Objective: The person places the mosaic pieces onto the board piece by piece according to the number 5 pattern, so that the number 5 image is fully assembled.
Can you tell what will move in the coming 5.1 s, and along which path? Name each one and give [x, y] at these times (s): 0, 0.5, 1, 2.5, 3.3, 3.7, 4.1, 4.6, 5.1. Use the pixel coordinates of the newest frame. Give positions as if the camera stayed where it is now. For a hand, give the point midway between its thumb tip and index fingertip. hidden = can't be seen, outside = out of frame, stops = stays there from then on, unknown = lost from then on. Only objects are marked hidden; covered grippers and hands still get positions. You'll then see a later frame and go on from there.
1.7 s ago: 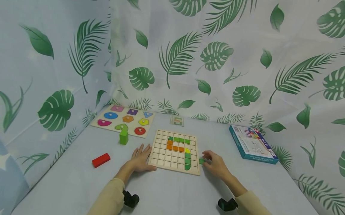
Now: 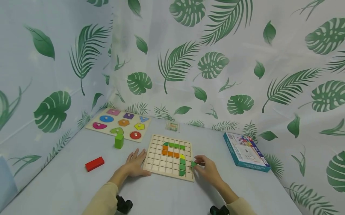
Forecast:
green square tile: [193, 164] [183, 165] [179, 169] [176, 172] stops
green square tile: hidden hidden [207, 176] hidden [212, 176] [211, 177] [210, 176] [207, 175] [198, 170]
right hand: [200, 162] [191, 163] [184, 166] [199, 167] [212, 172] [217, 175] [216, 175] [214, 174] [206, 168]

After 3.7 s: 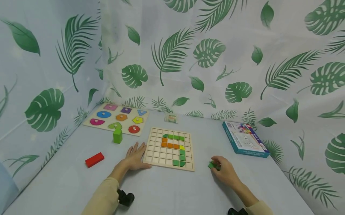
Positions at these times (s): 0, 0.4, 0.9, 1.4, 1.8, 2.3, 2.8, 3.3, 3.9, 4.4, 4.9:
green square tile: [211, 165] [210, 165] [207, 164] [198, 160] [187, 159] [177, 158] [171, 160] stops
right hand: [217, 163] [216, 163] [214, 162] [206, 157] [195, 157] [184, 155] [177, 157] [176, 158] [181, 156] [191, 156] [206, 160]

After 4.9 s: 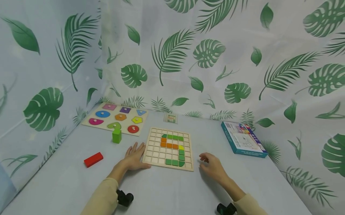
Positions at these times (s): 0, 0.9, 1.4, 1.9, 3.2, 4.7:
dark green rounded corner tile: [216, 171] [217, 171] [212, 170] [210, 168] [177, 155] [162, 160]
right hand: [205, 160] [221, 167] [219, 167] [216, 167] [183, 153] [168, 157]

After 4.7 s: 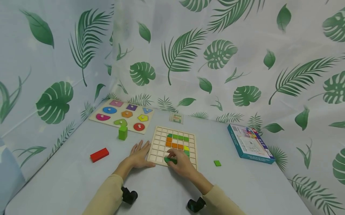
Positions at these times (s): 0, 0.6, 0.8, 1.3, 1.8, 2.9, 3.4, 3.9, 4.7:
light green square tile: [217, 163] [217, 163] [217, 163] [217, 163] hidden [218, 161] [215, 160] [202, 157] [183, 153]
right hand: [173, 157] [173, 157] [175, 157] [190, 153] [207, 154] [223, 159] [221, 158] [209, 155] [189, 151]

